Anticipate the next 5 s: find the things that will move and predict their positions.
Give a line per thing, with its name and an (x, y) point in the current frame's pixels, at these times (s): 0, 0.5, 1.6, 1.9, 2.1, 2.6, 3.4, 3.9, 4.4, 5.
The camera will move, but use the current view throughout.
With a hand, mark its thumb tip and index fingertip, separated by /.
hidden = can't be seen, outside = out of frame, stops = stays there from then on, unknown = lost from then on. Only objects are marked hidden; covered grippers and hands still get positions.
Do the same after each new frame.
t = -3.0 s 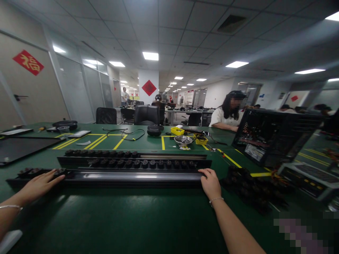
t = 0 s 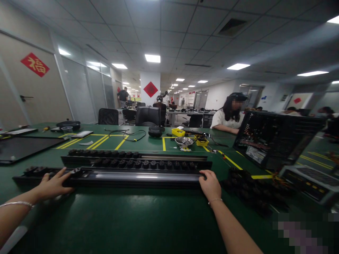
small black roller carriage: hidden (79, 172) (85, 172) (87, 173) (88, 173) (91, 173) (95, 173) (96, 174) stops

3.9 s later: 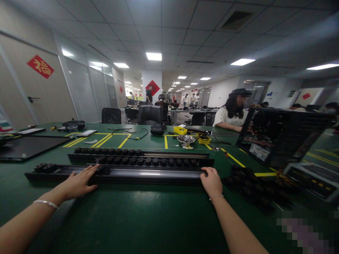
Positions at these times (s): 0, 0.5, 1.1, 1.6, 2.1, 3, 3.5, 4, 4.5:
small black roller carriage: (101, 170) (102, 170) (103, 170) (105, 170) (107, 170) (108, 170) (110, 170) (112, 170) (113, 170)
left hand: (96, 184)/(98, 166) (97, 182)/(98, 167) (97, 184)/(100, 167) (101, 184)/(104, 168) (107, 177)/(105, 166) (110, 177)/(106, 166) (113, 178)/(108, 167) (115, 179)/(110, 167) (115, 179)/(111, 168)

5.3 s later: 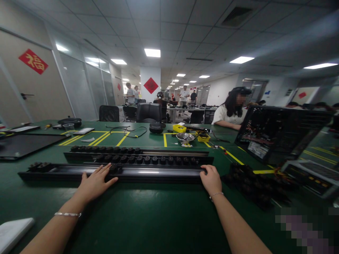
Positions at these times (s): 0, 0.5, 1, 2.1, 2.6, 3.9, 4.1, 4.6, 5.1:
small black roller carriage: (114, 169) (115, 169) (116, 169) hidden (122, 169) (124, 169) (125, 169) stops

